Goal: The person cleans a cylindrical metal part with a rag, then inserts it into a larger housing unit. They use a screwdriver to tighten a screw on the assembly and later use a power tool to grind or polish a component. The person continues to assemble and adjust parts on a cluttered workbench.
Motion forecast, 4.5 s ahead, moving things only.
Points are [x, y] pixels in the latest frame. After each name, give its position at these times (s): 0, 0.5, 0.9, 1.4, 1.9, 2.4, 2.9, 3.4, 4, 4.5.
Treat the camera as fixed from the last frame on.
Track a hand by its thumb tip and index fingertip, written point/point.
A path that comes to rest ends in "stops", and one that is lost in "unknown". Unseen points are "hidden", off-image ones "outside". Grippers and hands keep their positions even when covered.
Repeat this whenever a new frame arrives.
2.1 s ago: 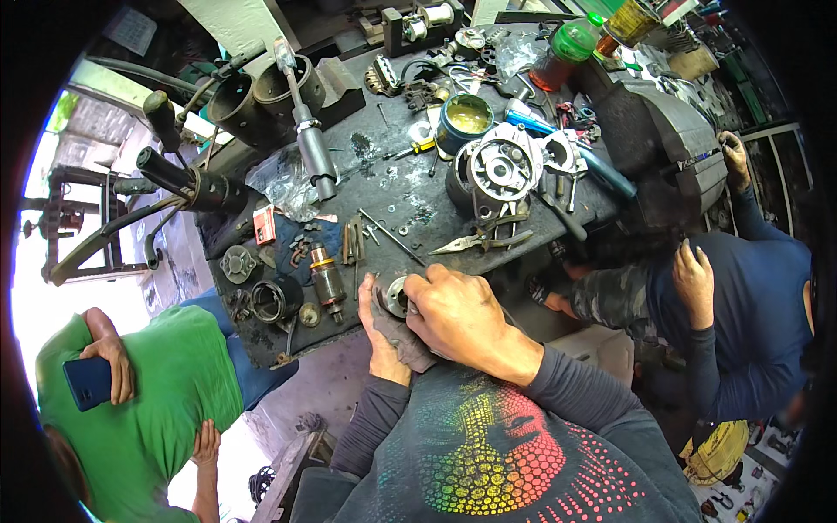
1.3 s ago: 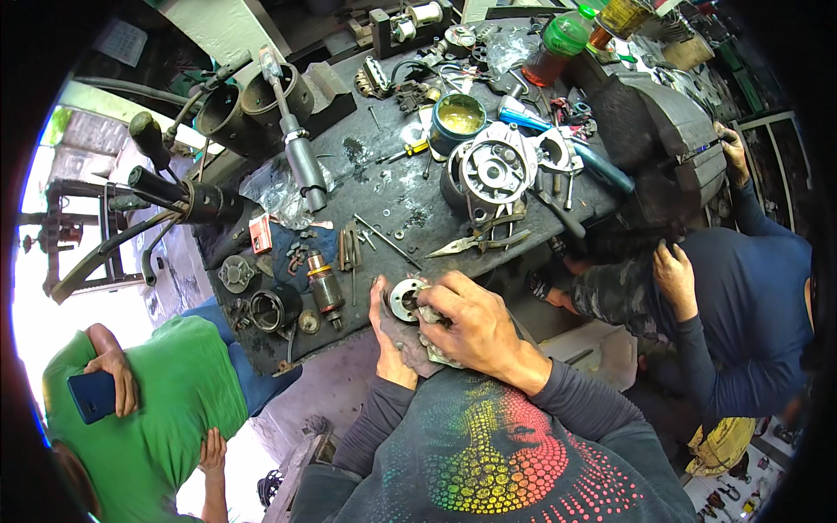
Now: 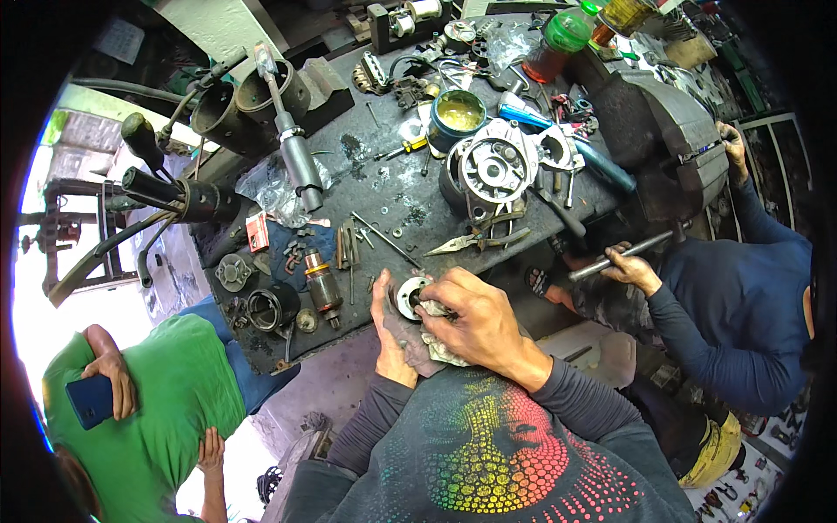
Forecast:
silver cylindrical solenoid: [413, 298] [416, 300] [420, 278] [424, 252] [429, 226] stops
stained white rag: [442, 337] [454, 331] [527, 320] [517, 324] [492, 315] [485, 318] [467, 333] [393, 315] [379, 271] [390, 257]
gray abrasive cloth: [411, 345] [412, 344] [414, 324] [364, 351] [322, 372] [289, 388] [297, 362] [393, 333] [427, 342] [430, 341]
small metal plunger: [282, 367] [282, 367] [282, 367] [282, 367] [282, 367] [282, 367] [283, 339] hidden hidden hidden
left hand: [379, 277]/[417, 274] [381, 278]/[414, 279] [395, 248]/[414, 252] [452, 217]/[414, 194] [430, 247]/[417, 228] [268, 344]/[262, 350] [285, 328]/[274, 336] [411, 335]/[390, 322] [369, 266]/[393, 261] [375, 262]/[406, 254]
right hand: [428, 314]/[428, 294] [431, 311]/[445, 285] [517, 286]/[521, 281] [502, 290]/[505, 287] [477, 282]/[482, 277] [467, 287]/[474, 282] [456, 302]/[458, 291] [383, 296]/[382, 283] [373, 239]/[381, 230] [392, 248]/[388, 231]

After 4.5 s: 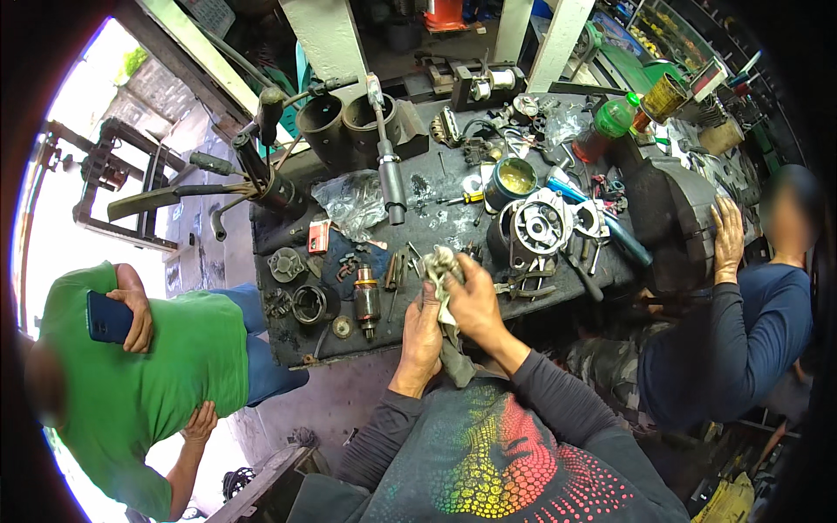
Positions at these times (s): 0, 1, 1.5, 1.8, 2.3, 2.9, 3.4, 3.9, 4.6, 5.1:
silver cylindrical solenoid: [467, 268] [467, 268] [467, 268] [467, 268] [467, 268] [467, 268] [467, 268] [456, 273] [472, 298] [467, 292]
stained white rag: [441, 281] [431, 281] [428, 315] [460, 311] [523, 298] [538, 274] stops
gray abrasive cloth: [456, 362] [444, 363] [438, 363] [437, 358] [436, 351] [475, 317] [476, 205] [457, 218] stops
small metal plunger: hidden hidden [421, 287] [428, 297] [440, 313] [487, 282] [522, 324] [515, 321] [502, 315] [506, 313]
left hand: [427, 283]/[451, 285] [412, 274]/[430, 255] [421, 285]/[443, 287] [442, 294]/[445, 292] [427, 292]/[438, 310] [466, 258]/[475, 275] [461, 227]/[439, 192] [464, 255]/[454, 253] [450, 276]/[458, 282] [459, 278]/[438, 271]
right hand: [441, 277]/[441, 262] [437, 272]/[444, 265] [435, 318]/[426, 295] [452, 292]/[448, 292] [530, 285]/[539, 278] [471, 306]/[478, 269] [509, 325]/[503, 318] [499, 336]/[510, 310] [493, 332]/[498, 305] [497, 328]/[502, 304]

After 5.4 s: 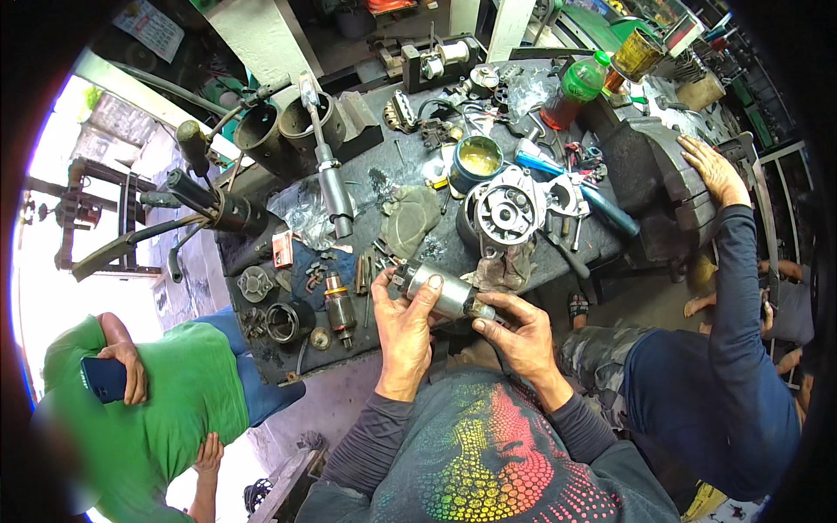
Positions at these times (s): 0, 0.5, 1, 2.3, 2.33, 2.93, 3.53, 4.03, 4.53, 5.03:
silver cylindrical solenoid: [437, 290] [443, 292] [444, 292] [432, 269] [440, 269] [500, 280] [560, 275] [531, 105] [488, 130] [528, 122]
small metal plunger: [481, 310] [481, 316] hidden [475, 293] [475, 291] hidden hidden hidden hidden [485, 140]
left hand: [435, 283]/[401, 267] [454, 292]/[406, 266] [469, 300]/[430, 265] [437, 248]/[437, 238] [440, 248]/[436, 237] [517, 303]/[473, 246] [543, 292]/[534, 249] [473, 178]/[441, 124] [462, 203]/[449, 152] [460, 199]/[448, 149]
right hand: [475, 327]/[479, 298] [469, 330]/[476, 300] [467, 324]/[470, 269] [452, 300]/[476, 294] [455, 299]/[478, 291] [499, 339]/[490, 256] [516, 312]/[517, 231] [524, 119]/[511, 111] [481, 142]/[469, 131] [539, 139]/[512, 119]

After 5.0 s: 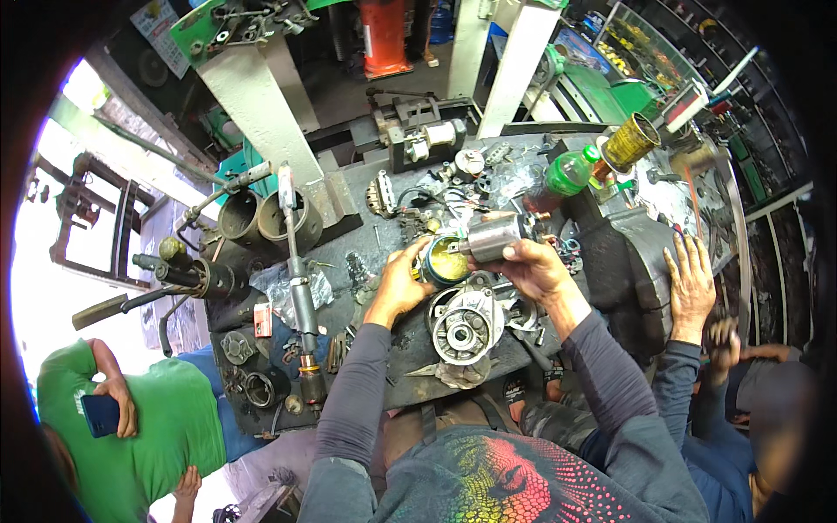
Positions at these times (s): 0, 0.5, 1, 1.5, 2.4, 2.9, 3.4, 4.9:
silver cylindrical solenoid: [497, 238] [577, 312] [541, 307] [542, 311] [549, 301] [560, 303] [551, 301] [530, 300]
small metal plunger: [455, 247] [535, 310] hidden hidden hidden hidden hidden hidden
left hand: [432, 289]/[425, 238] [447, 324]/[440, 270] [488, 341]/[491, 279] [489, 342]/[490, 287] [532, 330]/[535, 277] [542, 327]/[540, 285] [534, 325]/[551, 263] [533, 322]/[545, 268]
right hand: [509, 252]/[486, 223] [582, 344]/[567, 286] [538, 343]/[524, 297] [536, 348]/[526, 294] [546, 335]/[564, 279] [369, 367]/[361, 349] [367, 378]/[372, 368] [495, 307]/[491, 301]

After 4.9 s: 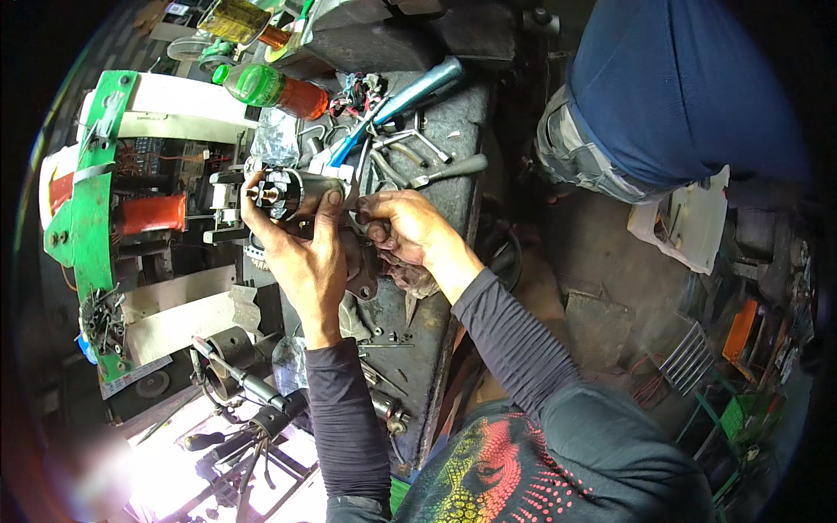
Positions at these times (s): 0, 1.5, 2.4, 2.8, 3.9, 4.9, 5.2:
silver cylindrical solenoid: [298, 196] [304, 202] [285, 200] [265, 201] [292, 196] [283, 190] [286, 192]
small dark screw: [358, 213] [347, 202] [343, 204] [339, 205] [348, 206] hidden hidden
left hand: [337, 194]/[266, 171] [328, 227]/[282, 184] [285, 216]/[279, 193] [276, 217]/[251, 200] [331, 193]/[259, 174] [326, 198]/[247, 177] [326, 198]/[248, 175]
right hand: [364, 206]/[355, 207] [355, 197]/[349, 216] [352, 202]/[351, 221] [349, 202]/[341, 218] [350, 189]/[344, 206] [353, 186]/[344, 199] [355, 185]/[345, 196]

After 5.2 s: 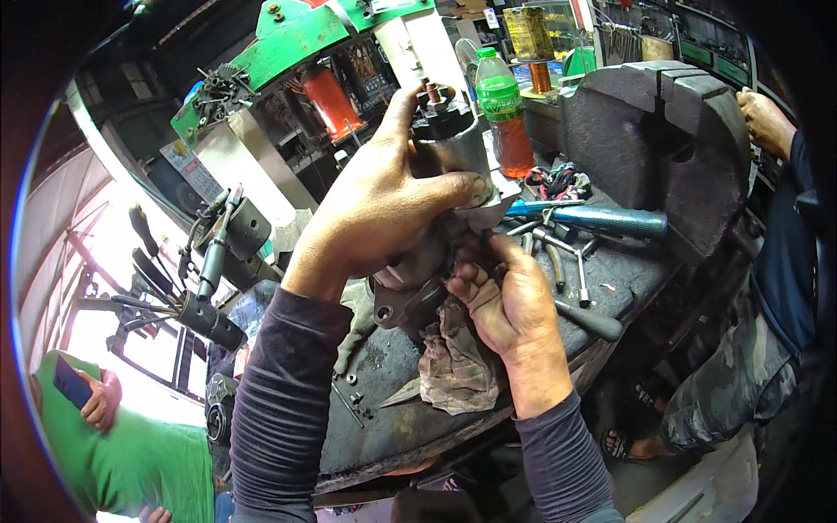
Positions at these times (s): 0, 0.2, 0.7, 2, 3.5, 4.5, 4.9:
silver cylindrical solenoid: [449, 146] [451, 147] [468, 141] [515, 169] [466, 210] [463, 222] [469, 210]
left hand: [474, 185]/[437, 105] [474, 185]/[439, 102] [484, 189]/[439, 98] [522, 243]/[489, 141] [479, 231]/[495, 164] [473, 237]/[480, 201] [530, 204]/[482, 172]
right hand: [494, 231]/[477, 230] [494, 229]/[475, 228] [527, 241]/[512, 247] [397, 412]/[402, 394] [481, 275]/[474, 290] [472, 275]/[467, 289] [474, 278]/[468, 290]

